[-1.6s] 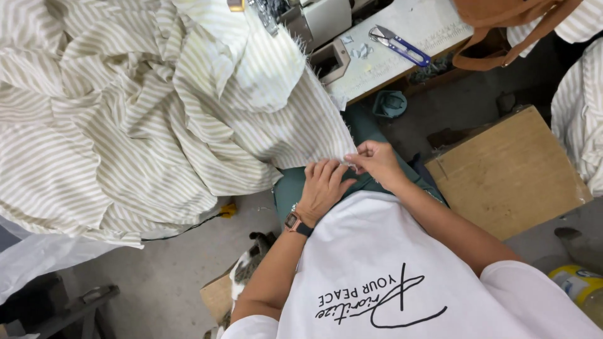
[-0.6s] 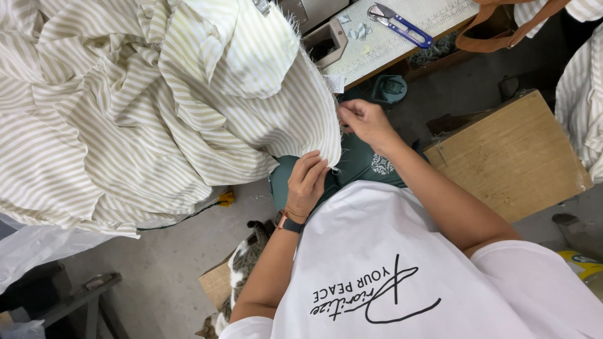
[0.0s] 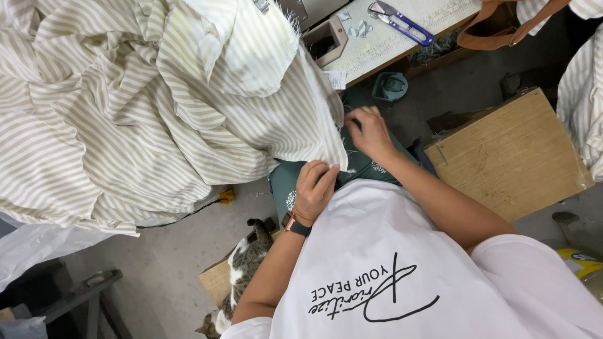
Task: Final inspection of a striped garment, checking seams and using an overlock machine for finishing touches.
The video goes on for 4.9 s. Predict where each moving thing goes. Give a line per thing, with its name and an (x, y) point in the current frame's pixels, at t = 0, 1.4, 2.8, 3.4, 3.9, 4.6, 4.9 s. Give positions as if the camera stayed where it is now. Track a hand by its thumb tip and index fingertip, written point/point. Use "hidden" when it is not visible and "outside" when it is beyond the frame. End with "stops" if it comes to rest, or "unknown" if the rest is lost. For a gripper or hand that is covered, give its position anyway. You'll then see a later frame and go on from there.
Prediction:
beige and white striped garment: (245, 89) (246, 89) (252, 106) (238, 102) (237, 100) (239, 83) (241, 79)
left hand: (335, 169)/(339, 166) (335, 169)/(339, 165) (351, 196)/(360, 189) (277, 189)/(280, 187) (322, 206)/(342, 209) (335, 185)/(343, 191) (340, 183)/(345, 190)
right hand: (346, 123)/(346, 121) (337, 115)/(339, 112) (366, 180)/(353, 172) (334, 162)/(319, 142) (314, 101)/(311, 105) (300, 54)/(297, 57) (291, 49)/(293, 52)

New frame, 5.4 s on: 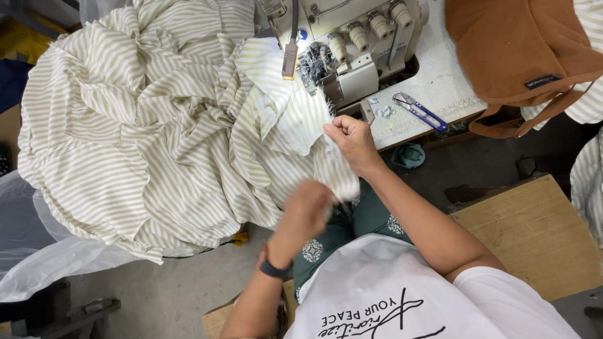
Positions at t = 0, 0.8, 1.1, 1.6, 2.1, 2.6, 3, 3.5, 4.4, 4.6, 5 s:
beige and white striped garment: (283, 141) (264, 125) (262, 125) (273, 122) (239, 121) (239, 123) (273, 147) (275, 146) (261, 120) stops
left hand: (328, 200)/(333, 201) (319, 128)/(321, 122) (315, 124)/(318, 118) (264, 130)/(264, 130) (178, 93)/(179, 98) (191, 108)/(195, 115) (335, 210)/(343, 220) (339, 211)/(351, 220) (317, 124)/(317, 125) stops
right hand: (324, 126)/(328, 134) (326, 121)/(322, 122) (323, 117)/(323, 123) (325, 112)/(320, 118) (254, 163)/(244, 144) (322, 113)/(315, 117) (332, 137)/(332, 129) (329, 140)/(329, 137) (332, 142)/(324, 140) (333, 140)/(324, 135) (327, 130)/(318, 123)

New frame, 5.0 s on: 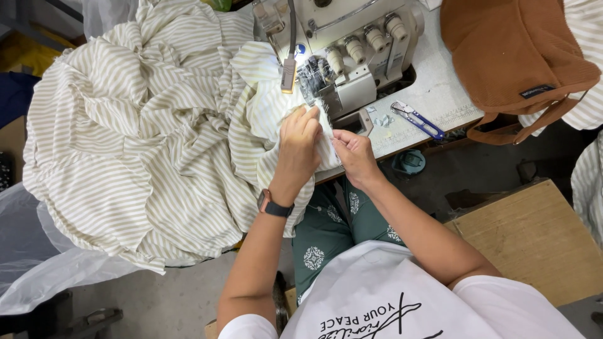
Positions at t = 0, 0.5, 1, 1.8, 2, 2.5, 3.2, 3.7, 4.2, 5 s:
beige and white striped garment: (262, 132) (275, 139) (273, 135) (262, 120) (261, 121) (261, 121) (269, 129) (267, 127) (262, 120) (257, 119)
left hand: (322, 132)/(318, 134) (345, 199)/(354, 205) (323, 177)/(328, 176) (315, 137)/(313, 140) (312, 134)/(311, 136) (309, 127)/(306, 132) (333, 182)/(342, 183) (323, 155)/(329, 155) (308, 115)/(319, 116) (322, 124)/(314, 106)
right hand: (330, 140)/(321, 133) (327, 129)/(324, 127) (319, 139)/(317, 134) (323, 134)/(316, 129) (323, 133)/(316, 132) (321, 131)/(315, 133) (325, 136)/(320, 137) (326, 135)/(321, 138) (326, 127)/(314, 132) (409, 121)/(412, 121)

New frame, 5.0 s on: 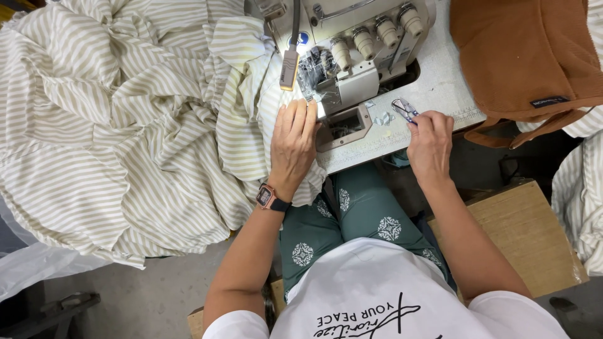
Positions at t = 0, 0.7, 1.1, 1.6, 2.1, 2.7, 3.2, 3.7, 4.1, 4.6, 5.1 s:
beige and white striped garment: (250, 113) (238, 113) (227, 116) (224, 116) (246, 119) (241, 124) (270, 136) (260, 139) (275, 161) (274, 171) (255, 163)
blue-handled thread snips: (411, 116) (394, 134) (305, 110) (299, 98) (352, 128) (311, 134) (401, 109) (411, 121) stops
left hand: (321, 123)/(313, 102) (280, 84)/(283, 88) (264, 90)/(269, 98) (258, 96)/(265, 99) (274, 159)/(279, 157) (257, 161)/(261, 160) (348, 194)/(352, 193) (306, 146)/(317, 144) (272, 129)/(263, 133) (260, 165)/(256, 175) (173, 135)/(184, 133)
right hand: (410, 122)/(414, 122) (382, 140)/(395, 130) (308, 120)/(317, 114) (308, 105)/(310, 113) (349, 135)/(355, 123) (309, 139)/(312, 128) (388, 120)/(394, 111) (337, 183)/(336, 185) (390, 186)/(376, 181) (419, 173)/(401, 174) (380, 170)/(370, 168)

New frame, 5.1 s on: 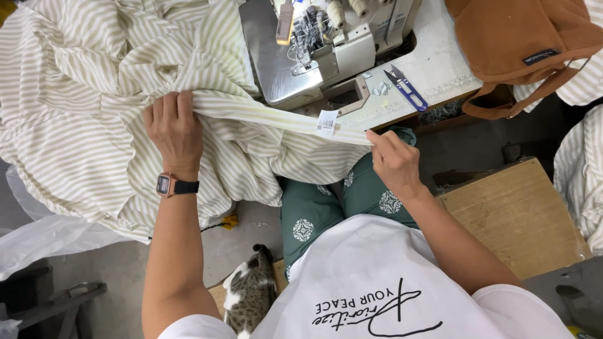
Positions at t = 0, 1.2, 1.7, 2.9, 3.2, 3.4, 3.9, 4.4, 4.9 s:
beige and white striped garment: (254, 127) (273, 145) (278, 153) (242, 139) (223, 110) (223, 116) (215, 122) (214, 120) (213, 117)
left hand: (176, 98)/(187, 97) (258, 126)/(248, 136) (260, 143)/(265, 150) (146, 114)/(156, 118) unknown
right hand: (378, 137)/(368, 135) (512, 103)/(509, 104) (541, 112)/(538, 111) (442, 117)/(441, 118) (368, 134)/(367, 133) (350, 156)/(350, 153) (323, 140)/(321, 143) (318, 151)/(310, 142) (311, 162)/(307, 154)

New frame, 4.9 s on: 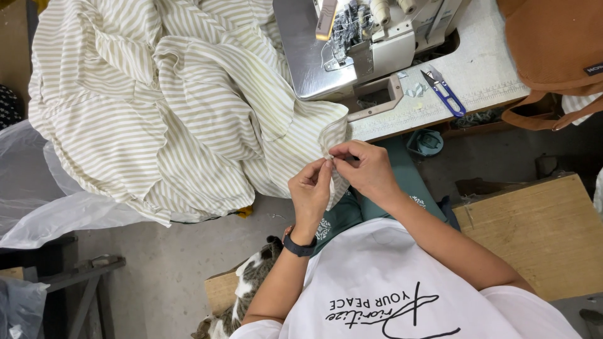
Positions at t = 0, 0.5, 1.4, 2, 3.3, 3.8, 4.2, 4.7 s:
beige and white striped garment: (240, 108) (241, 111) (232, 107) (234, 153) (308, 136) (280, 129) stops
left hand: (328, 160)/(330, 158) (289, 162)/(296, 159) (236, 153)/(204, 137) (244, 149)/(220, 138) (244, 114)/(259, 107) (186, 111)/(196, 96) (186, 120)/(192, 110) (190, 123)/(194, 117)
right hand: (335, 161)/(331, 152) (344, 152)/(334, 143) (281, 201)/(283, 185) (299, 292)/(304, 277) (395, 98)/(381, 95) (404, 143)/(393, 139) (426, 103)/(420, 96) (424, 96)/(419, 90)

